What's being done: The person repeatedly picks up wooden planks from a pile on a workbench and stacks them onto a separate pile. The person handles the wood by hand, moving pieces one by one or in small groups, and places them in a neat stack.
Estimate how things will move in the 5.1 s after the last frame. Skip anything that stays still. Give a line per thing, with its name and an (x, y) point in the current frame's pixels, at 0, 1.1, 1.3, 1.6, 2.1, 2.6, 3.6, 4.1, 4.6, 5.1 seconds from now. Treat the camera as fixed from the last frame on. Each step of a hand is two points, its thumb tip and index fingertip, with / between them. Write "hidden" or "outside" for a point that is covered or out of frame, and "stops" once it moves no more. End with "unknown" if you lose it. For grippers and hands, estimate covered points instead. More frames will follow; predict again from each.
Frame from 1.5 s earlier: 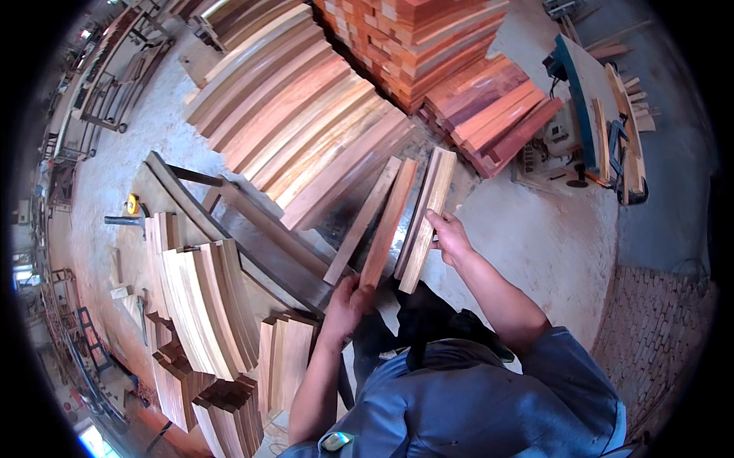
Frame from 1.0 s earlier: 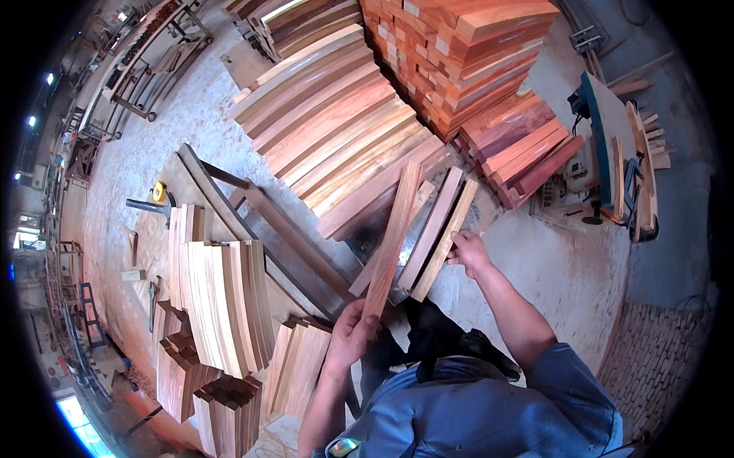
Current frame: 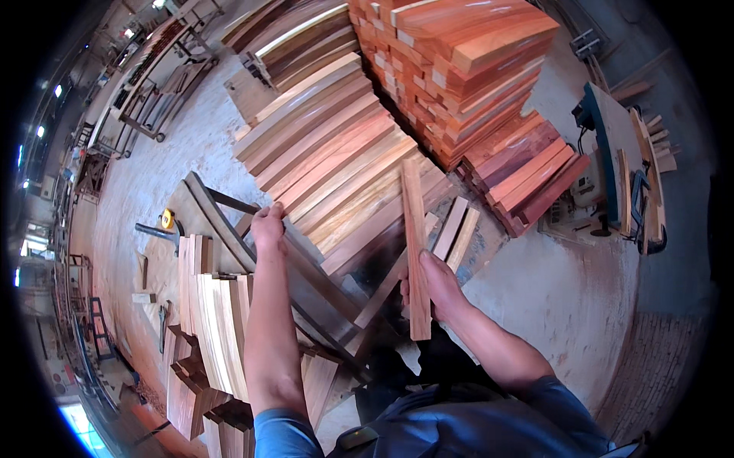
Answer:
reddish wooden plank: (416, 248) (386, 238) (377, 247) (265, 281) (159, 398) (179, 392) hidden hidden hidden hidden
salmon wooden plank: (334, 164) (375, 237) (382, 236) (291, 253) (149, 395) (170, 387) hidden hidden hidden hidden
orange-red wooden plank: hidden hidden hidden hidden hidden hidden (337, 173) (328, 157) (390, 210) (401, 215)
left hand: (276, 201)/(280, 206) (386, 304)/(392, 296) (387, 326)/(386, 308) (290, 343)/(255, 315) (165, 405)/(147, 387) (181, 400)/(168, 385) (267, 251)/(253, 230) (275, 193)/(276, 196) (370, 281)/(374, 265) (261, 186)/(267, 188)
right hand: (425, 250)/(409, 266) (398, 236)/(374, 244) (397, 244)/(362, 258) (319, 324)/(303, 315) (322, 340)/(320, 326) (344, 354)/(344, 346) (415, 305)/(410, 298) (461, 285)/(455, 281) (389, 227)/(381, 232) (413, 224)/(400, 239)

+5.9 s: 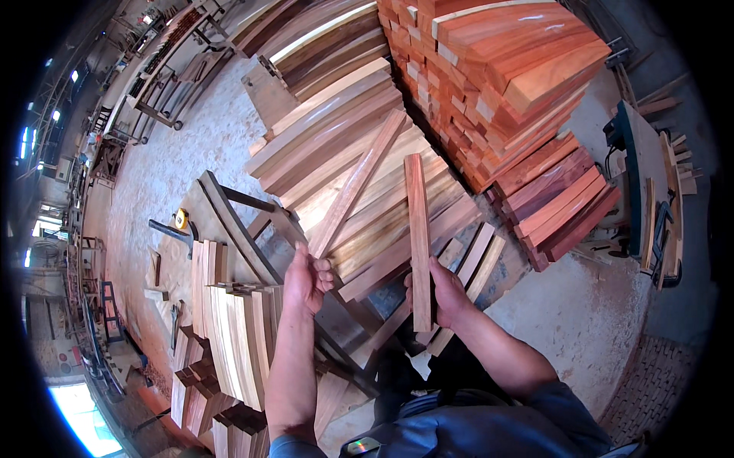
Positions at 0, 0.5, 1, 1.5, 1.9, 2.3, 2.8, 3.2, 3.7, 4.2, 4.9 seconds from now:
orange-red wooden plank: (419, 242) (421, 242) (418, 243) (431, 244) (444, 252) (443, 252) (442, 253) (438, 253) (442, 256) (394, 281) (195, 415)
pinkish wooden plank: (357, 183) (364, 202) (372, 215) (350, 199) (350, 181) stops
golden-brown wooden plank: hidden hidden hidden hidden (373, 215) (373, 217) (394, 242) (413, 248) (427, 255) (377, 283) (186, 412)
left hand: (298, 242)/(318, 254) (323, 267)/(308, 252) (338, 280)/(339, 269) (291, 249)/(296, 250) (311, 239)/(311, 244) (321, 252)/(307, 246) (358, 303)/(353, 290) (396, 325)/(392, 310) (427, 336)/(412, 320) (381, 384)/(350, 351) (199, 422)/(180, 407)
right hand: (433, 256)/(413, 271) (432, 256)/(414, 269) (431, 258)/(413, 270) (441, 258)/(425, 271) (454, 272)/(439, 281) (454, 274)/(440, 284) (441, 276)/(432, 276) (433, 271)/(429, 271) (438, 274)/(426, 265) (410, 328)/(377, 326) (323, 390)/(318, 379)

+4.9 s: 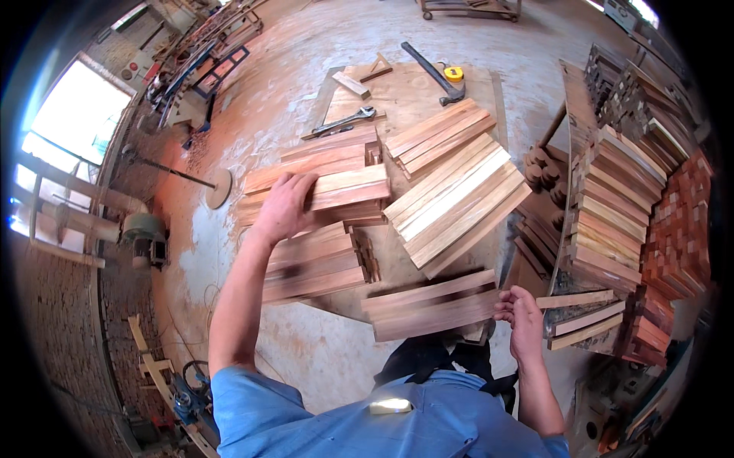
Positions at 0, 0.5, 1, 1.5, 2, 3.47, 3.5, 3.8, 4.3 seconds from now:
orange-red wooden plank: (318, 198) (309, 189) (327, 186) hidden hidden hidden hidden hidden hidden
pinkish-brown wooden plank: hidden hidden hidden (607, 262) (607, 262) (607, 314) stops
left hand: (309, 208)/(316, 174) (299, 209)/(307, 174) (292, 200)/(301, 168) (555, 245)/(552, 227) (561, 217)/(552, 216) (566, 275)/(583, 256) (566, 276)/(583, 255) (567, 272)/(583, 246) (565, 253)/(556, 248)
right hand: (518, 299)/(510, 288) (526, 319)/(519, 311) (540, 332)/(534, 327) (577, 344)/(571, 342) (585, 350)/(581, 345) (604, 313)/(600, 308) (604, 314)/(600, 309) stops

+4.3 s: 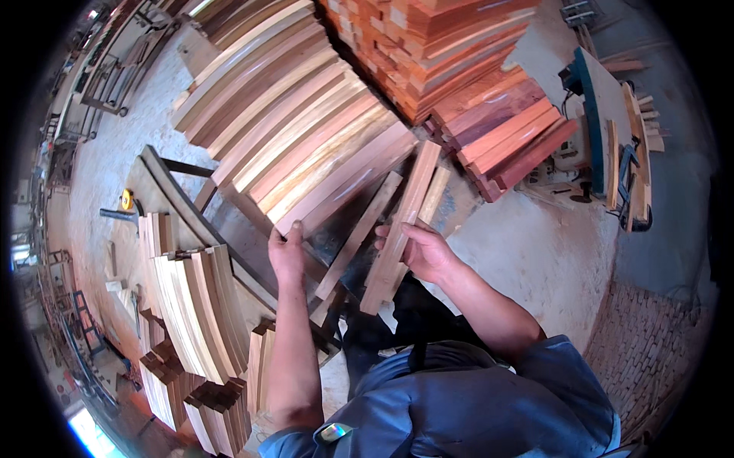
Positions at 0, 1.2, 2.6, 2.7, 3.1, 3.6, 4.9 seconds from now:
pinkish-brown wooden plank: (401, 227) (402, 218) (391, 227) (388, 226) (334, 240) (304, 280) (279, 326)
speckled tan wooden plank: (347, 181) (361, 197) (369, 230) (367, 229) (313, 246) (283, 290) (259, 334)
left hand: (297, 222)/(292, 221) (312, 251)/(315, 253) (353, 303)/(366, 293) (361, 305)/(361, 289) (344, 308)/(337, 283) (316, 342)/(315, 317) (303, 386)/(290, 363)
right hand: (404, 224)/(394, 219) (401, 211)/(397, 211) (382, 227)/(372, 218) (377, 227)/(368, 216) (344, 232)/(323, 235) (292, 285)/(292, 274) (254, 331)/(246, 328)

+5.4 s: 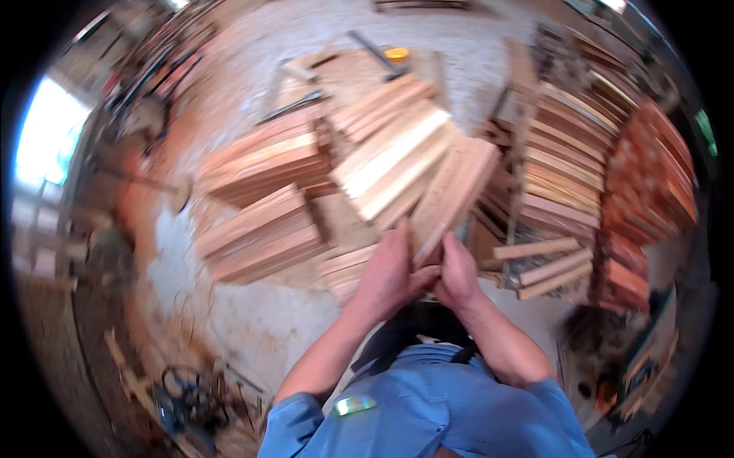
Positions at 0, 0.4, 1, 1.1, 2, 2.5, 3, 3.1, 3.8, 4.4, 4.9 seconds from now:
pinkish-brown wooden plank: (459, 204) (268, 249) (265, 244) (269, 239) stops
speckled tan wooden plank: (443, 195) (262, 238) (262, 232) stops
mauve wooden plank: (559, 211) (559, 211) (559, 211) (559, 211) (559, 211) (555, 223) (554, 247) (553, 248) (541, 264) stops
brown wooden plank: hidden hidden hidden hidden (556, 224) (559, 237) (558, 264) (556, 267) (566, 294) (567, 292) (567, 288)
peach wooden plank: hidden hidden hidden hidden hidden hidden (571, 222) (571, 222) (571, 222) (555, 231) (557, 234)
left hand: (432, 272)/(405, 222) (260, 271)/(251, 236) (253, 265)/(241, 229) (252, 265)/(242, 234) (497, 213)/(494, 210) (517, 236)/(513, 236) (525, 274)/(522, 258) (525, 269)/(522, 256) (513, 241)/(506, 226) (505, 224)/(495, 222) (511, 236)/(513, 221)
right hand: (445, 231)/(424, 222) (457, 244)/(443, 236) (463, 266)/(452, 263) (462, 269)/(451, 267) (543, 280)/(532, 280) (560, 260)/(550, 260) (557, 259)/(553, 255) (562, 263)/(558, 258) (578, 286)/(569, 284) (572, 286)/(565, 288) (573, 283)/(566, 284)

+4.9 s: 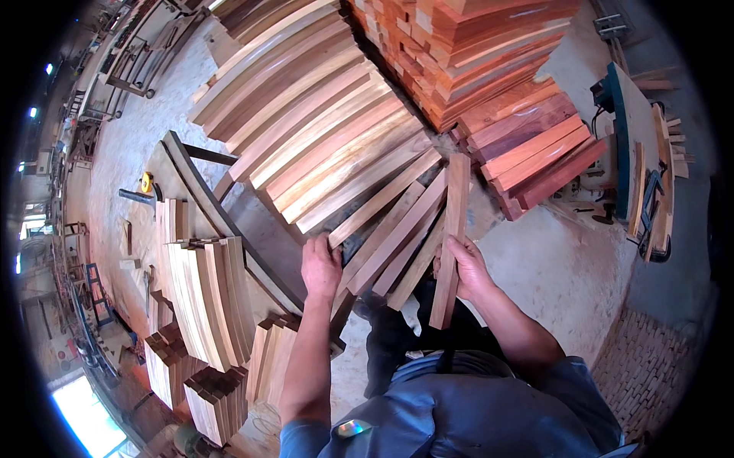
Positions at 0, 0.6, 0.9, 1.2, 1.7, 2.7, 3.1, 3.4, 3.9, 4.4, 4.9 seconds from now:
brown wooden plank: (452, 242) (456, 242) (457, 243) (457, 242) (460, 240) (441, 241) (423, 250) (400, 250) (373, 268) (348, 283) (337, 271)
peach wooden plank: (383, 198) (373, 210) stops
pair of yellowish wooden planks: (347, 164) (347, 164) (347, 164) (358, 160) (364, 160) (224, 305) (224, 302) (222, 304) (209, 322) stops
yellow-tan wooden plank: hidden hidden hidden hidden hidden hidden hidden (229, 301) (225, 320) (286, 328) (289, 347)
left hand: (339, 250)/(327, 236) (308, 240)/(287, 232) (304, 210)/(271, 197) (323, 212)/(294, 187) (336, 198)/(319, 179) (237, 328)/(210, 322) (245, 324)/(216, 317) (239, 326)/(217, 317) (243, 340)/(223, 335) (305, 349)/(281, 340) (300, 363)/(281, 354)
right hand: (449, 238)/(445, 241) (453, 237)/(448, 239) (455, 237)/(449, 239) (454, 236)/(449, 239) (457, 236)/(452, 239) (428, 247)/(426, 248) (404, 260)/(399, 255) (377, 268)/(376, 260) (347, 285)/(349, 280) (314, 294)/(315, 294) (298, 289)/(300, 285)

